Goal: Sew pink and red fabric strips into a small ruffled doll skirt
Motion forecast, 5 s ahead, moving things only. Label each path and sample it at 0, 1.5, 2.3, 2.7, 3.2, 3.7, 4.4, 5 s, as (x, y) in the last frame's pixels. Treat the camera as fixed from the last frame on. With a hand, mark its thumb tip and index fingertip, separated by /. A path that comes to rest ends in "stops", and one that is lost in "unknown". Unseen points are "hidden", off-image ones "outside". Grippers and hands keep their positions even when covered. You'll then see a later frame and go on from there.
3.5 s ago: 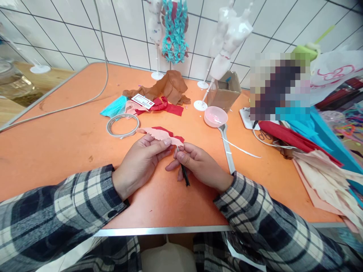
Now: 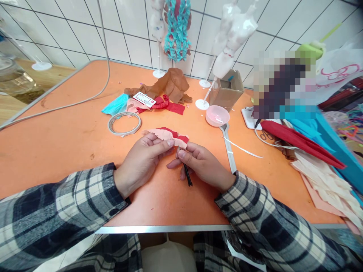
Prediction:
pink and red fabric skirt piece: (166, 135) (166, 135) (167, 136) (166, 135) (167, 136) (167, 136) (159, 129) (174, 136)
black thread snips: (186, 170) (186, 171) (186, 171) (185, 171) (186, 171) (186, 171) (197, 155) (202, 147)
left hand: (178, 142)/(173, 141) (177, 142)/(171, 142) (182, 145)/(179, 146) (181, 143)/(175, 143) (182, 144)/(174, 143) (183, 144)/(175, 145) (168, 133)/(162, 133) (179, 143)/(180, 142)
right hand: (173, 151)/(171, 152) (173, 152)/(175, 155) (172, 153)/(172, 155) (172, 153)/(170, 154) (174, 152)/(172, 155) (174, 152)/(172, 156) (184, 147)/(183, 151) (181, 147)/(191, 149)

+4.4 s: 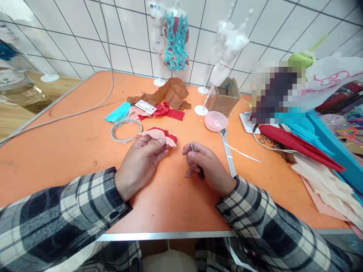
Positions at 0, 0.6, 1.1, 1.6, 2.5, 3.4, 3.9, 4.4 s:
pink and red fabric skirt piece: (159, 136) (174, 142) (173, 147) (162, 137) (164, 137) (166, 139) (166, 139) (163, 138)
black thread snips: (197, 160) (201, 153) (198, 153) (191, 156) (180, 162) stops
left hand: (169, 140)/(162, 140) (179, 149)/(180, 148) (181, 156)/(184, 150) (170, 142)/(166, 143) (178, 144)/(173, 150) (178, 145)/(174, 151) (178, 145)/(173, 151) (171, 144)/(165, 144)
right hand: (183, 153)/(183, 156) (181, 152)/(190, 154) (178, 158)/(186, 157) (183, 154)/(181, 150) (171, 164)/(176, 165) (171, 163)/(176, 165) (173, 161)/(177, 167) (174, 161)/(178, 168)

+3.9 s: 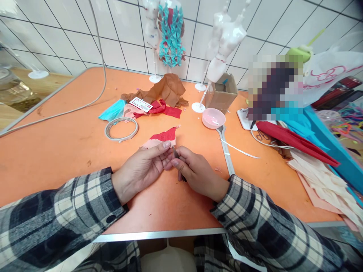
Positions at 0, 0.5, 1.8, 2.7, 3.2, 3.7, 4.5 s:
black thread snips: (178, 159) (178, 160) (179, 170) (180, 172) stops
left hand: (175, 143)/(170, 150) (168, 142)/(161, 143) (173, 143)/(170, 152) (172, 142)/(169, 147) (173, 144)/(170, 151) (171, 145)/(167, 148) (171, 146)/(167, 150)

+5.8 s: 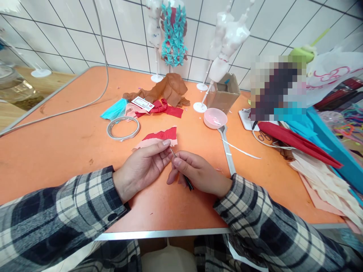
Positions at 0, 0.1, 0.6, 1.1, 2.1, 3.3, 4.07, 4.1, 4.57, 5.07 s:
pink and red fabric skirt piece: (159, 137) (159, 138) (160, 139) (160, 139) (171, 145) (178, 153) (175, 146) (176, 146) (177, 147) (174, 146)
black thread snips: (183, 174) (183, 174) (183, 171) (183, 170) (206, 137) (201, 139) (202, 134) (202, 134) (206, 142) (203, 136)
left hand: (171, 142)/(167, 145) (173, 144)/(169, 148) (174, 144)/(173, 151) (175, 144)/(174, 150) (186, 164)/(188, 142) (175, 148)/(173, 146) (168, 135)/(168, 136) (168, 135)/(168, 137) (171, 146)/(173, 130) (162, 129)/(161, 126)
right hand: (170, 159)/(175, 171) (170, 159)/(173, 170) (170, 157)/(173, 166) (171, 157)/(173, 164) (192, 137)/(194, 137) (185, 146)/(188, 143) (190, 138)/(192, 138) (190, 138)/(192, 138) (198, 133)/(195, 137) (190, 141)/(191, 137)

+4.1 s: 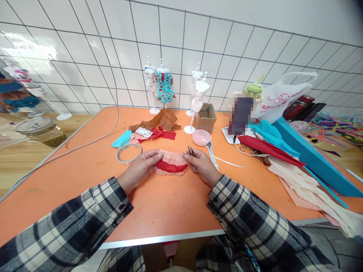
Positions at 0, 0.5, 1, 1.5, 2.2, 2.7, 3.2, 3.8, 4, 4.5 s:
pink and red fabric skirt piece: (171, 163) (172, 164) (170, 164) (165, 176) (170, 165) (172, 169) stops
black thread snips: (191, 152) (194, 158) (193, 153) (187, 163) (176, 166) (180, 165) (181, 168) stops
left hand: (165, 156)/(165, 157) (168, 164)/(168, 151) (160, 152)/(159, 149) (165, 161)/(168, 164) (167, 159)/(171, 164) (168, 164)/(172, 168) (169, 165)/(170, 173) (171, 164)/(171, 171) (170, 164)/(171, 171) (171, 165)/(171, 174)
right hand: (181, 156)/(185, 156) (187, 152)/(187, 155) (182, 158)/(184, 155) (178, 171)/(177, 169) (178, 165)/(179, 160) (179, 165)/(174, 160) (173, 170)/(178, 168) stops

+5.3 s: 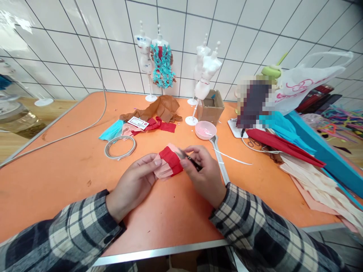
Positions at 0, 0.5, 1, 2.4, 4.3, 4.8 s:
pink and red fabric skirt piece: (169, 161) (146, 183) (142, 184) (141, 137) (179, 140) (171, 142)
black thread snips: (190, 159) (194, 146) hidden hidden (196, 151) hidden
left hand: (164, 158)/(164, 164) (151, 151)/(148, 136) (143, 176)/(139, 171) (95, 109)/(139, 116) (131, 142)/(130, 139) (133, 144)/(134, 144)
right hand: (181, 159)/(184, 153) (193, 149)/(192, 143) (195, 147)/(192, 145) (149, 117)/(154, 110) (182, 130)/(183, 132) (175, 148)/(177, 136)

